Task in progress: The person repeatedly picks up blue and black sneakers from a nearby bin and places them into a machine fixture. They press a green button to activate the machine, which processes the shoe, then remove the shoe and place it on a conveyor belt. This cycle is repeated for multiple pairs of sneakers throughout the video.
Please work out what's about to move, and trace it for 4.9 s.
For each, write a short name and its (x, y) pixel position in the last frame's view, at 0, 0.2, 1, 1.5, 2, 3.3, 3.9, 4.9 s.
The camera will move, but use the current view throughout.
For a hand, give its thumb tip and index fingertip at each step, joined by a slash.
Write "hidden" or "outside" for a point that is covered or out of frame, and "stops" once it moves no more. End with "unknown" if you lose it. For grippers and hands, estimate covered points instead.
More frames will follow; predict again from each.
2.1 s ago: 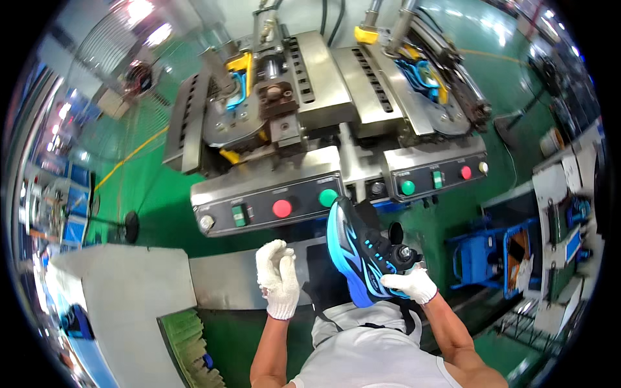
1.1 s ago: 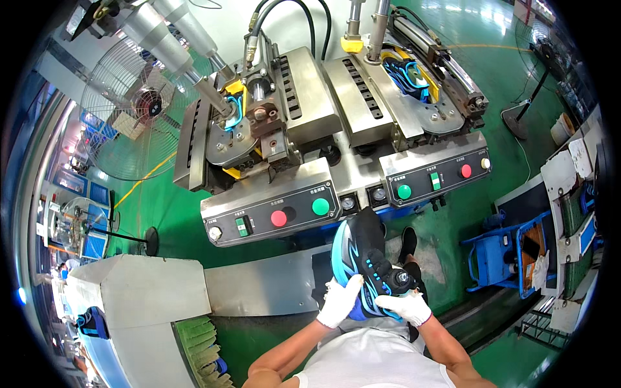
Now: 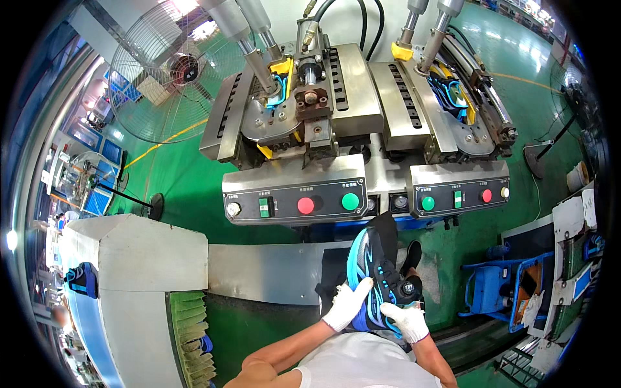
blue and black sneaker: (378, 281) (379, 282) (380, 278) (417, 243) (426, 252) (291, 108) (294, 113) (295, 99)
blue and black sneaker: (278, 90) (278, 90) (278, 90) (278, 90) (290, 115) (230, 272) (235, 271) (295, 277)
left hand: (369, 281)/(361, 281) (372, 280)/(366, 282) (371, 280)/(364, 267) (269, 144)/(266, 134) (297, 107)/(275, 93) (250, 294)/(235, 286) (249, 299)/(233, 291) (269, 268)/(274, 266)
right hand: (380, 309)/(386, 297) (381, 312)/(389, 298) (386, 305)/(389, 290) (437, 278)/(428, 262) (440, 282)/(436, 268) (287, 97)/(296, 94) (294, 106)/(301, 103) (320, 307)/(321, 259)

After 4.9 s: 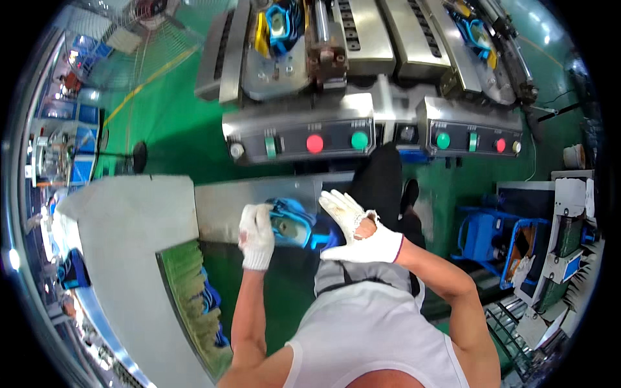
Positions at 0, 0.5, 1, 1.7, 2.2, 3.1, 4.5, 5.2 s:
blue and black sneaker: (296, 225) (407, 240) (472, 249) hidden hidden hidden hidden hidden
blue and black sneaker: hidden hidden hidden hidden (224, 337) (233, 336) (268, 274) (362, 230)
left hand: (264, 213)/(269, 210) (381, 200)/(376, 200) (463, 258)/(491, 241) (418, 235)/(420, 213) (309, 236)/(302, 230) (231, 339)/(227, 339) (290, 285)/(269, 273) (344, 236)/(342, 212)
right hand: (326, 256)/(324, 200) (391, 272)/(407, 225) (448, 257)/(453, 258) (577, 239)/(577, 238) (491, 206)/(493, 203) (473, 180)/(476, 167) (392, 219)/(392, 195) (352, 240)/(351, 205)

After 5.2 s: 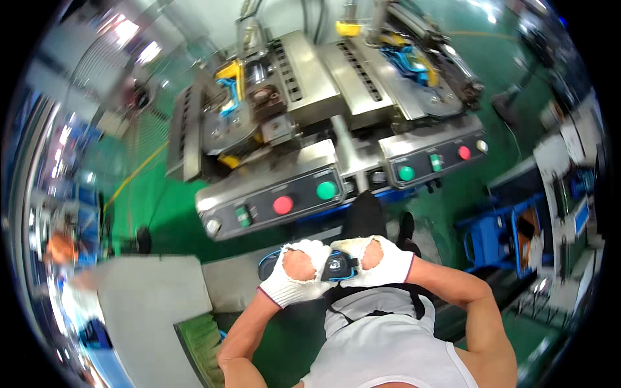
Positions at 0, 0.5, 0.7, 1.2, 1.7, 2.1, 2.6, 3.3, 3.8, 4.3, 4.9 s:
blue and black sneaker: (409, 64) (409, 64) (403, 66) (421, 49) (405, 227) (366, 230) (366, 226) (400, 249) (460, 261) (565, 280) (579, 260)
blue and black sneaker: (325, 265) (455, 223) (461, 226) (468, 227) (487, 103) (412, 59) (405, 64) (413, 42) stops
left hand: (334, 281)/(328, 260) (417, 71)/(407, 49) (406, 51)/(394, 40) (408, 25)/(404, 17) (374, 245)/(397, 238) (355, 268)/(372, 257) (353, 267)/(368, 257) (353, 259)/(369, 242) (392, 245)/(394, 229) (508, 286)/(530, 268) (421, 283)/(433, 264)
right hand: (343, 282)/(335, 252) (438, 267)/(437, 250) (449, 269)/(449, 255) (456, 266)/(459, 277) (484, 142)/(482, 141) (411, 59)/(421, 58) (402, 68)/(414, 65) (381, 189)/(397, 155) (399, 303)/(422, 263) (473, 289)/(493, 275) (576, 256)/(577, 267)

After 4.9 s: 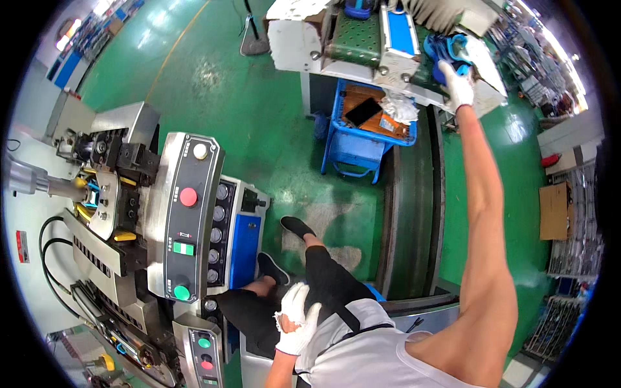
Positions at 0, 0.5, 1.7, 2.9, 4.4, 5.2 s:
blue and black sneaker: (121, 347) (121, 347) (121, 347) (137, 335) outside outside
blue and black sneaker: (448, 56) hidden (434, 22) stops
blue and black sneaker: hidden outside outside (220, 337) (128, 318) (119, 352)
left hand: (318, 307)/(305, 288) (300, 307)/(290, 299) outside (122, 329)/(116, 336) outside outside
right hand: (441, 61)/(455, 61) (436, 61)/(450, 63) (268, 297)/(254, 280) (252, 318)/(243, 290) (126, 323)/(122, 311) outside

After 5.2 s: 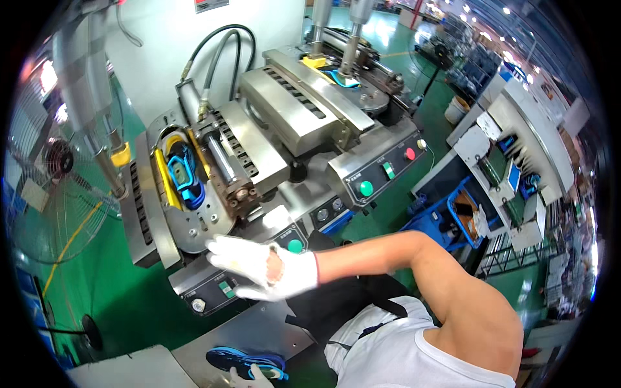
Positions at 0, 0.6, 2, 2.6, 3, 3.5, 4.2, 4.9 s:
blue and black sneaker: (247, 364) (241, 361) (508, 161) hidden hidden hidden (509, 151) (509, 151)
blue and black sneaker: (340, 78) (340, 78) (340, 78) (340, 78) (340, 78) (340, 78) (340, 78) (339, 94)
blue and black sneaker: hidden hidden hidden outside outside outside outside (394, 260)
left hand: (253, 366)/(231, 369) (228, 364)/(221, 365) (394, 282)/(393, 263) (317, 325)/(306, 322) outside outside outside (395, 264)/(388, 234)
right hand: (242, 290)/(215, 257) (304, 323)/(282, 288) (502, 156)/(508, 162) (468, 180)/(469, 185) (391, 233)/(389, 218) (391, 210)/(386, 193) (374, 261)/(369, 240) (382, 280)/(367, 254)

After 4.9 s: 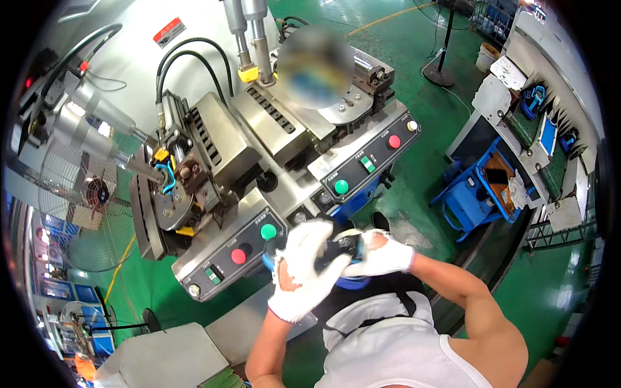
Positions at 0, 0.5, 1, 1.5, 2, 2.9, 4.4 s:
blue and black sneaker: (312, 86) (310, 88) (308, 82) (360, 203) (324, 265) (327, 272) (563, 176)
blue and black sneaker: (335, 260) (413, 212) (415, 213) (409, 118) (313, 83) stops
left hand: (344, 262)/(329, 231) (311, 77)/(293, 65) (293, 54)/(291, 53) (355, 217)/(352, 203) (324, 284)/(327, 270) (318, 267)/(320, 261) (430, 263)/(435, 244)
right hand: (344, 275)/(335, 245) (430, 234)/(434, 239) (431, 230)/(424, 228) (428, 140)/(424, 135) (308, 76)/(317, 67) (321, 207)/(319, 171) (558, 176)/(561, 182)

